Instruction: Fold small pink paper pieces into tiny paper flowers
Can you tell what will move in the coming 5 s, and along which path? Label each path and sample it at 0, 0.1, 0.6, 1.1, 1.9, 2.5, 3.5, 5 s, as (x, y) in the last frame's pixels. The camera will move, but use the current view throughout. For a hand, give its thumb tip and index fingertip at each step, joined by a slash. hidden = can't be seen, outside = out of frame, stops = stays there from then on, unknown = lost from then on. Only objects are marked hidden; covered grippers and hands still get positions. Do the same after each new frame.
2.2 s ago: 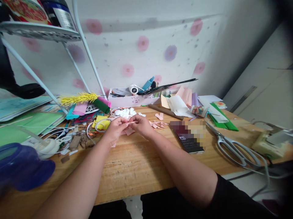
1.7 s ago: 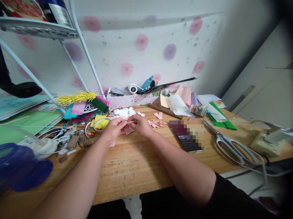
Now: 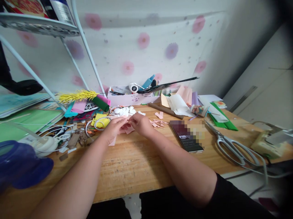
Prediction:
left hand: (129, 121)/(130, 123) (128, 121)/(130, 123) (129, 125)/(128, 126) (129, 124)/(129, 127) (129, 124)/(129, 123) (127, 127)/(127, 128) (128, 127)/(128, 128) (128, 126)/(126, 127)

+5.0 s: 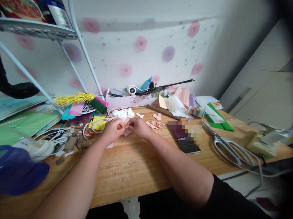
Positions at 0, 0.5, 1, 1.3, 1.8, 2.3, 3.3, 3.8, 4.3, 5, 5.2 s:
right hand: (128, 128)/(127, 128) (134, 126)/(131, 124) (187, 136)/(184, 135) (191, 138)/(188, 139) (191, 139)/(188, 140) (187, 137)/(184, 136) (190, 134)/(185, 132) (188, 134)/(184, 133) (189, 134)/(186, 134) (192, 132)/(189, 134) (191, 133)/(189, 136)

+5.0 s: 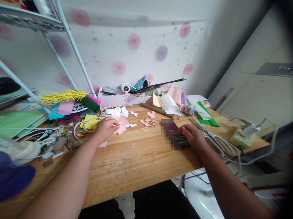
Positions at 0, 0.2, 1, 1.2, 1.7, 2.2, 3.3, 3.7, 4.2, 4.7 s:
right hand: (183, 128)/(180, 130) (182, 129)/(180, 132) (181, 129)/(180, 133) (181, 130)/(180, 134) (188, 134)/(186, 137) (183, 134)/(180, 135) (187, 136)/(185, 141) (132, 132)/(130, 123) (122, 124)/(122, 124) (121, 126)/(119, 125)

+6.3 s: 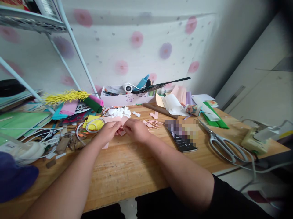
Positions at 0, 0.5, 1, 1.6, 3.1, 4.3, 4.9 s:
left hand: (123, 124)/(124, 129) (125, 129)/(122, 131) (124, 128)/(123, 132) (123, 127)/(124, 129) (124, 131)/(121, 130) stops

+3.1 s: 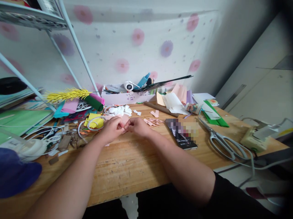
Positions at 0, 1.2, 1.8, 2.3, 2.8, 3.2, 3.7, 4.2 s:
left hand: (125, 128)/(123, 128) (123, 127)/(122, 127) (124, 128)/(124, 131) (126, 129)/(125, 128) (123, 127)/(121, 129) (124, 127)/(124, 129) (124, 126)/(122, 128) (124, 123)/(123, 123)
right hand: (127, 128)/(127, 129) (127, 125)/(127, 126) (127, 127)/(127, 128) (128, 126)/(128, 127) (126, 127)/(127, 128) (128, 127)/(128, 127) (127, 125)/(127, 126) (125, 124)/(125, 119)

